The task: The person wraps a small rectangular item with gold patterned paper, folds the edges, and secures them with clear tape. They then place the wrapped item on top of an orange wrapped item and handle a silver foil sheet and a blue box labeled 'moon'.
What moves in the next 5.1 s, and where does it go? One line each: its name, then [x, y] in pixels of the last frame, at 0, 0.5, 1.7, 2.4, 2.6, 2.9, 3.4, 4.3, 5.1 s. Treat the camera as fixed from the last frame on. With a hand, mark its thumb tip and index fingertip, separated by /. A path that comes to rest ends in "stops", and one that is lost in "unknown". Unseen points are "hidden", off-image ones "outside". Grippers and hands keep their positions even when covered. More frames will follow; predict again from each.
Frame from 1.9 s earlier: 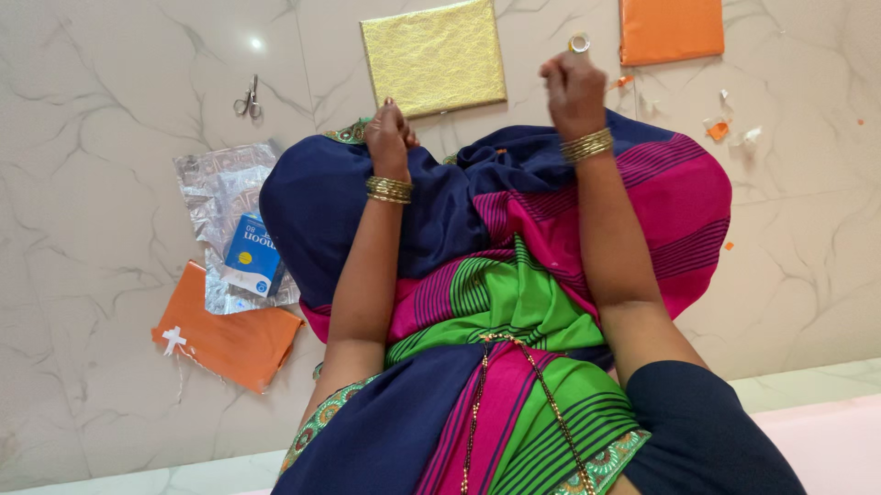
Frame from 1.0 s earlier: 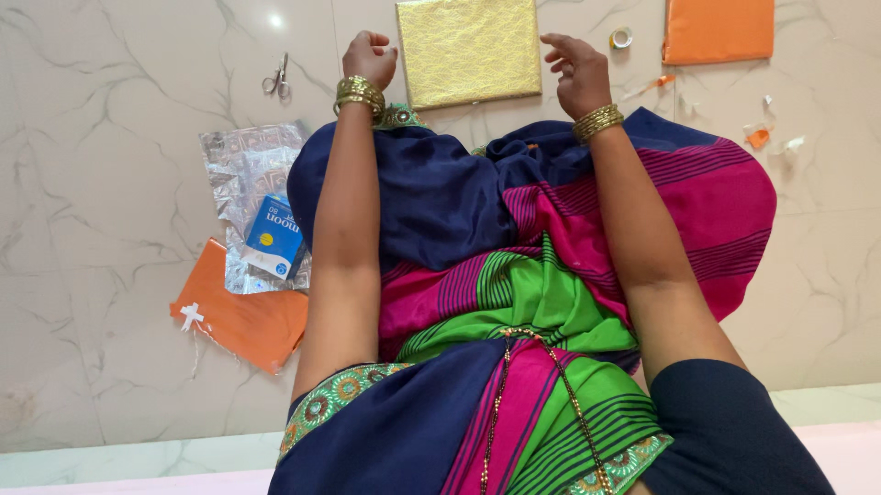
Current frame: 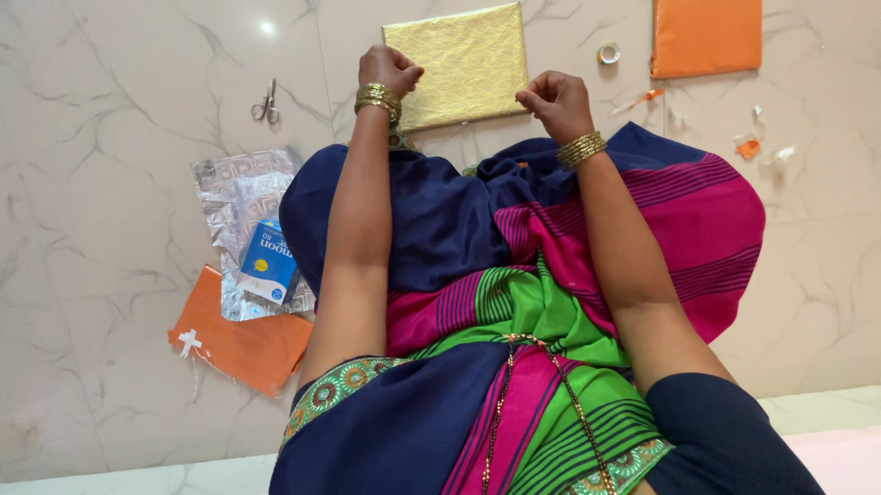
small piece of clear tape: [423, 70] [497, 117] [471, 129] [475, 120] [478, 120] [478, 123] [477, 127] [480, 128] [485, 121]
left hand: [420, 69]/[414, 76] [487, 118]/[488, 118] [463, 118]/[460, 116] [472, 115]/[471, 112] [472, 120]/[469, 118] [475, 123]/[474, 119] [476, 129]/[471, 126] [475, 130]/[469, 122] [480, 125]/[473, 117]
right hand: [518, 93]/[527, 97] [506, 113]/[510, 112] [498, 132]/[501, 130] [492, 134]/[492, 123] [486, 121]/[491, 112] [482, 128]/[487, 122] [478, 138]/[481, 120] [481, 135]/[484, 133] [492, 128]/[485, 121]

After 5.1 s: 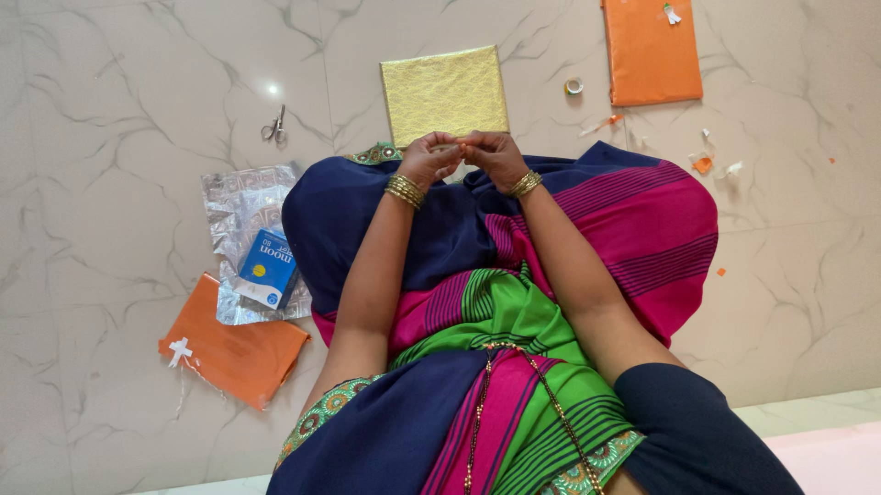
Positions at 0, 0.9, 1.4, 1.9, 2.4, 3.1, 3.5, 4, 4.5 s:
small piece of clear tape: [461, 144] [456, 141] [454, 149] [443, 144] [452, 145] [444, 139] [441, 134] hidden hidden
left hand: [457, 149]/[451, 142] [456, 142]/[443, 140] [454, 148]/[443, 141] [447, 146]/[436, 141] [452, 149]/[452, 147] [444, 136]/[442, 136] [437, 132]/[434, 131] [422, 137]/[418, 136] [390, 145]/[379, 136]
right hand: [467, 149]/[460, 143] [464, 150]/[455, 139] [458, 152]/[458, 150] [450, 153]/[445, 140] [456, 148]/[457, 150] [678, 77]/[665, 65] outside [734, 92]/[762, 76] [473, 163]/[482, 129]

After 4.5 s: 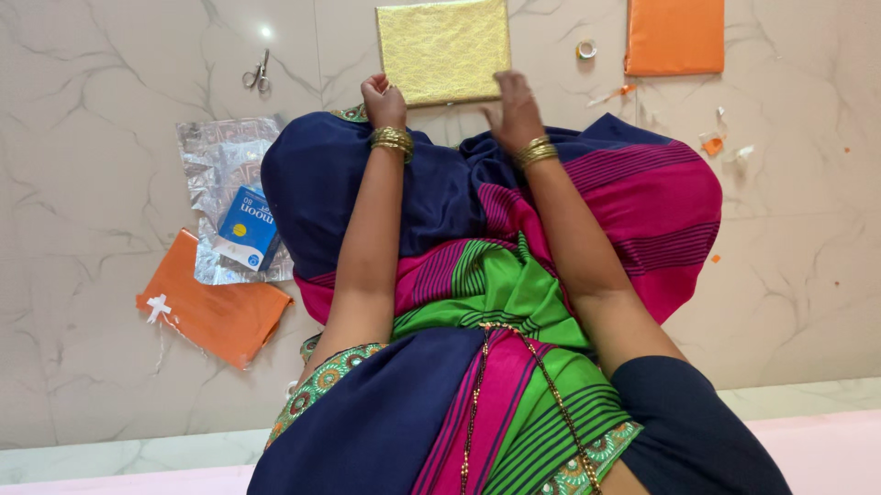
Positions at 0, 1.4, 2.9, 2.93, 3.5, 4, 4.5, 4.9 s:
gold-wrapped rectangular package: [443, 52] [443, 49] [443, 65] [445, 66] [468, 51] [466, 64] [466, 53] [460, 32]
left hand: [392, 83]/[381, 72] [439, 97]/[406, 87] [438, 70]/[457, 66] [441, 74]/[453, 69] [444, 95]/[442, 70] [443, 95]/[441, 71] [446, 96]/[439, 67] [441, 88]/[433, 62]
right hand: [481, 110]/[495, 72] [506, 68]/[504, 50] [443, 118]/[439, 109] [441, 124]/[437, 112] [548, 61]/[541, 67] [517, 101]/[517, 72] [525, 83]/[526, 69] [535, 73]/[534, 71]

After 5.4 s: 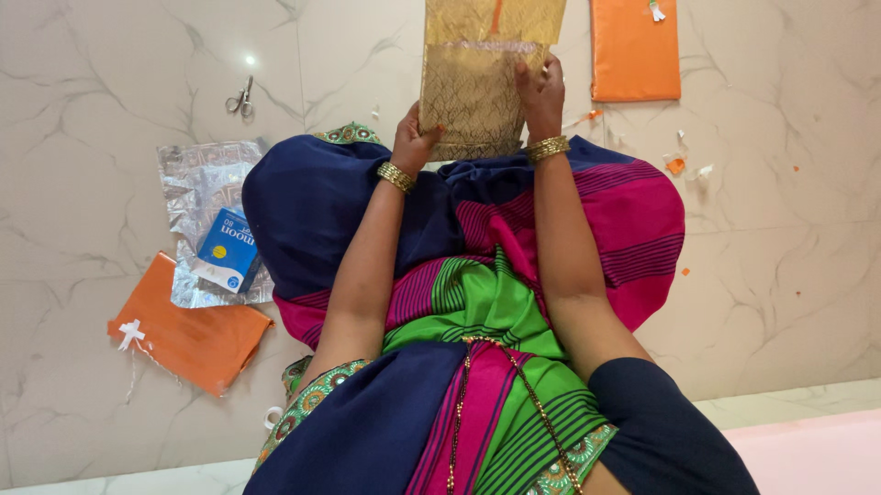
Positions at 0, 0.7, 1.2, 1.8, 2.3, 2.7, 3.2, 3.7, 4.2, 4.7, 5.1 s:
gold-wrapped rectangular package: [485, 69] [486, 81] [443, 68] [454, 81] [457, 90] [428, 97] [430, 104] [450, 97] [450, 88] stops
left hand: [442, 129]/[437, 99] [440, 129]/[436, 100] [410, 120]/[427, 91] [411, 121]/[433, 97] [414, 124]/[438, 102] [416, 156]/[437, 116] [387, 119]/[369, 106] [413, 124]/[387, 85] [448, 160]/[415, 122] [434, 124]/[422, 83] [434, 119]/[422, 72]
right hand: [521, 64]/[533, 56] [525, 63]/[554, 42] [557, 62]/[528, 68] [505, 83]/[513, 59] [495, 93]/[509, 76] [497, 127]/[493, 105] [491, 123]/[500, 102] [471, 137]/[494, 91] [460, 152]/[473, 117] [436, 129]/[434, 98] [436, 112]/[431, 78]

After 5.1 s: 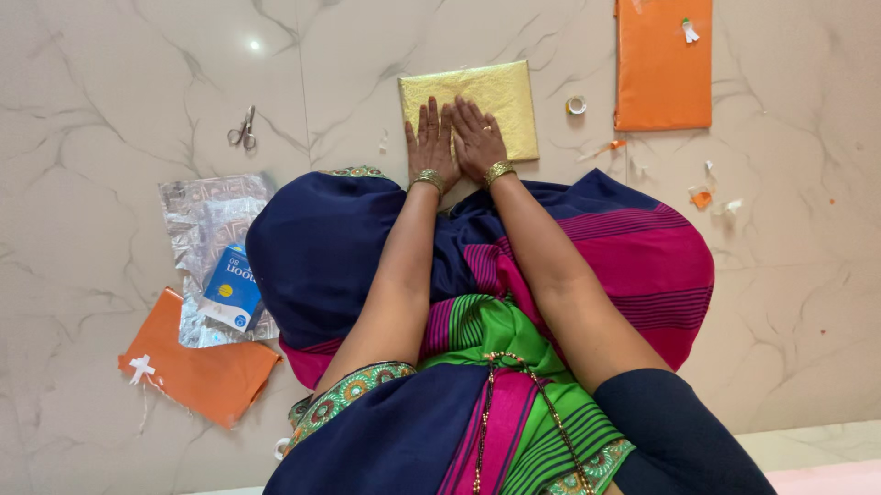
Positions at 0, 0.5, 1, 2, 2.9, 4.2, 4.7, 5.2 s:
left hand: [455, 147]/[444, 101] [474, 142]/[442, 94] [474, 140]/[441, 92] [475, 139]/[441, 92] [474, 141]/[440, 93] [473, 142]/[441, 95] [473, 143]/[442, 95] [487, 156]/[448, 103]
right hand: [457, 139]/[454, 106] [488, 91]/[512, 55] [469, 61]/[471, 57] [478, 74]/[469, 65] [464, 75]/[462, 53] [468, 82]/[468, 73] [463, 85]/[461, 64] [488, 112]/[515, 76]

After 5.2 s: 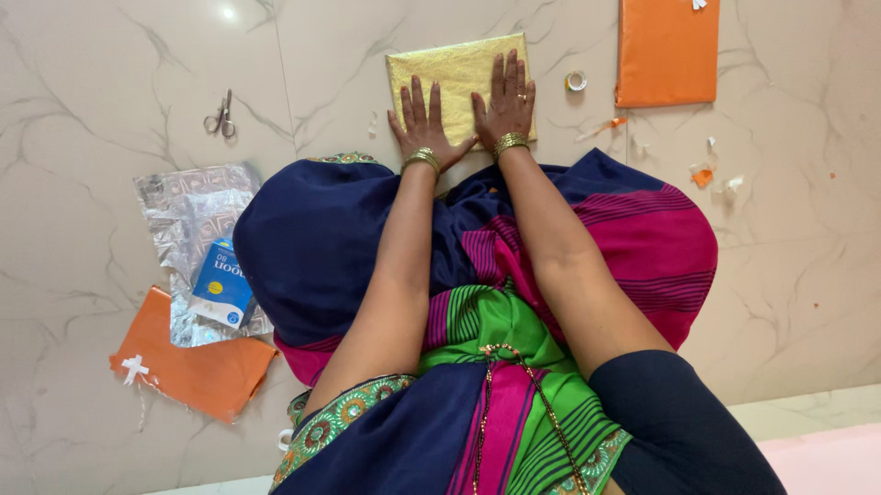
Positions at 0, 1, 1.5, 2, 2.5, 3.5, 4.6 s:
left hand: [474, 141]/[432, 84] [363, 80]/[381, 95] [371, 76]/[391, 92] [392, 76]/[402, 96] [412, 78]/[408, 103] [423, 150]/[410, 98] [414, 125]/[389, 128]
right hand: [474, 93]/[502, 54] [415, 114]/[440, 69] [403, 119]/[404, 72] [404, 148]/[406, 108] [468, 117]/[499, 94] [464, 113]/[472, 78] [509, 104]/[529, 100]

